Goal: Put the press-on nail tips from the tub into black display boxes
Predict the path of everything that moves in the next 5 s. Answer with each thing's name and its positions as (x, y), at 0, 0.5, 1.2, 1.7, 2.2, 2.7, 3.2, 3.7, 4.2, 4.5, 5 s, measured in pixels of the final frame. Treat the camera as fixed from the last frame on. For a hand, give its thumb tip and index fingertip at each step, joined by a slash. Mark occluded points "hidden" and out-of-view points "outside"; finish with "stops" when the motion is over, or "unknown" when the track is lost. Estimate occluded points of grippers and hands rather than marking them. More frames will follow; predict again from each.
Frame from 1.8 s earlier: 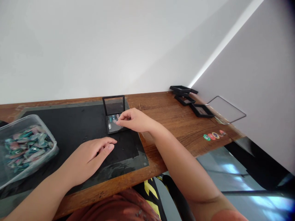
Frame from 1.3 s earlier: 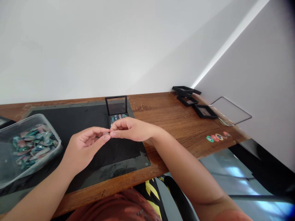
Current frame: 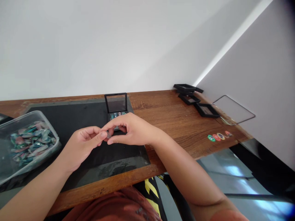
gray press-on nail tip: (109, 134) (119, 120) (120, 121) (121, 122) (121, 123) hidden hidden hidden hidden hidden hidden
pink press-on nail tip: hidden (106, 130) (108, 126) (108, 129) (104, 131) (104, 133) (103, 133) (105, 132) (103, 133) (102, 133) (115, 117)
left hand: (109, 132)/(105, 140) (105, 130)/(103, 133) (105, 130)/(105, 126) (105, 129)/(105, 125) (104, 127)/(102, 121) (103, 127)/(100, 117) (103, 127)/(102, 118) (105, 130)/(103, 121) (104, 134)/(102, 118) (101, 134)/(101, 118) (102, 133)/(102, 121)
right hand: (108, 142)/(102, 135) (119, 124)/(117, 117) (117, 127)/(120, 120) (119, 127)/(120, 121) (121, 118)/(118, 116) (104, 139)/(103, 130) (102, 141)/(103, 130) (107, 138)/(105, 130) (107, 139)/(104, 132) (106, 139)/(102, 133) (116, 123)/(116, 117)

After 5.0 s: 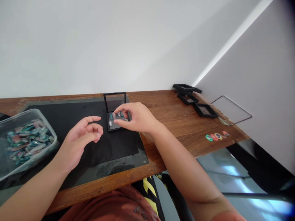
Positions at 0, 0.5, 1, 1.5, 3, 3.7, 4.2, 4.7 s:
pink press-on nail tip: (114, 116) (115, 122) (114, 122) hidden hidden hidden hidden hidden
silver-white press-on nail tip: (111, 123) (111, 123) (111, 123) (111, 123) (111, 125) (105, 125) (101, 124) (102, 127)
left hand: (101, 132)/(101, 120) (106, 132)/(105, 125) (104, 131)/(101, 124) (106, 133)/(104, 128) (107, 133)/(103, 127) (105, 130)/(105, 132) (105, 131)/(103, 135) (104, 131)/(104, 134)
right hand: (115, 122)/(115, 116) (115, 125)/(116, 121) (118, 115)/(117, 112) (115, 122)/(112, 121) (111, 126)/(114, 126) (103, 122)/(106, 123) (102, 119)/(99, 123) (100, 124)/(101, 126)

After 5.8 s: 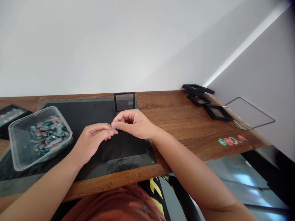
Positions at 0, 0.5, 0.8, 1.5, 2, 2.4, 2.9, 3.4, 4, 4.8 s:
silver-white press-on nail tip: (113, 128) (113, 128) (113, 128) (112, 129) (110, 130) (114, 129) (116, 124) (112, 130) (112, 132) (112, 135)
left hand: (113, 131)/(115, 135) (114, 131)/(115, 136) (113, 131)/(115, 135) (112, 132)/(114, 136) (109, 129)/(109, 136) (116, 132)/(114, 126) (112, 125)/(111, 124) (109, 129)/(112, 129) (108, 129)/(112, 130) (109, 131)/(115, 133)
right hand: (112, 125)/(113, 127) (111, 127)/(113, 127) (111, 127)/(113, 127) (110, 128)/(113, 128) (110, 127)/(110, 129) (124, 116)/(123, 118) (118, 121)/(118, 122) (114, 138)/(115, 130) (113, 142)/(115, 131) (113, 146)/(111, 132)

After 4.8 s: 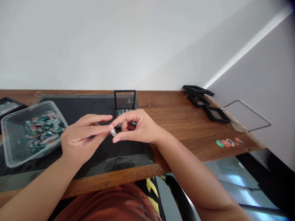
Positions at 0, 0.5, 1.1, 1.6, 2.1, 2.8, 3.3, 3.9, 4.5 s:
black hinged display box: (125, 109) (125, 109) (125, 109) (125, 109) (125, 109) (125, 109) (125, 109) (127, 113) (122, 120)
silver-white press-on nail tip: (113, 132) (112, 126) (116, 121) (119, 118) (120, 120) (122, 122) (122, 122) (122, 122) hidden
left hand: (108, 128)/(114, 130) (109, 126)/(115, 123) (115, 128)/(112, 119) (113, 128)/(111, 118) (113, 129)/(112, 120) (113, 131)/(111, 121) (115, 131)/(111, 116) (117, 132)/(109, 119) (117, 129)/(108, 117)
right hand: (113, 144)/(110, 129) (110, 136)/(112, 123) (113, 131)/(116, 119) (119, 122)/(121, 117) (118, 124)/(121, 119) (127, 107)/(129, 108) (132, 93)/(132, 94) (135, 90)/(135, 103) (129, 130)/(132, 121)

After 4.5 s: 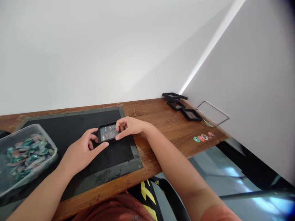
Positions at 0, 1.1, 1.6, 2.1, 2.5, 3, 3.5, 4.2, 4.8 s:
black hinged display box: (108, 133) (110, 133) (109, 133) (108, 130) (108, 129) (104, 127) (111, 134) stops
left hand: (106, 142)/(97, 131) (105, 142)/(100, 130) (101, 133)/(100, 126) (104, 136)/(97, 121) (102, 135)/(95, 119) (100, 134)/(91, 118) (105, 139)/(97, 125) (105, 139)/(100, 128) (102, 136)/(99, 128)
right hand: (116, 141)/(119, 132) (124, 140)/(115, 121) (118, 130)/(116, 122) (115, 126)/(116, 121) (115, 126)/(116, 121) (113, 123)/(117, 123) (115, 125)/(116, 127) (117, 127)/(116, 125) (122, 130)/(118, 126)

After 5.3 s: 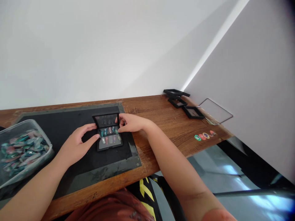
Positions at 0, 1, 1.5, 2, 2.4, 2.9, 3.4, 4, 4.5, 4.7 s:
teal press-on nail tip: hidden hidden (116, 132) (116, 132) (116, 132) (116, 132) (116, 132) (117, 133) (108, 126) (103, 127)
left hand: (99, 133)/(97, 126) (100, 134)/(98, 127) (100, 134)/(97, 125) (99, 133)/(98, 131) (100, 134)/(100, 129) (101, 134)/(100, 130) (100, 134)/(98, 128) (100, 134)/(98, 129) (100, 136)/(91, 123) (99, 137)/(88, 120)
right hand: (119, 132)/(117, 124) (117, 129)/(117, 125) (124, 128)/(129, 123) (119, 134)/(115, 132) (118, 136)/(117, 133) (118, 133)/(121, 132) (122, 128)/(118, 129) (121, 134)/(117, 132) (111, 130)/(109, 125) (106, 130)/(103, 125)

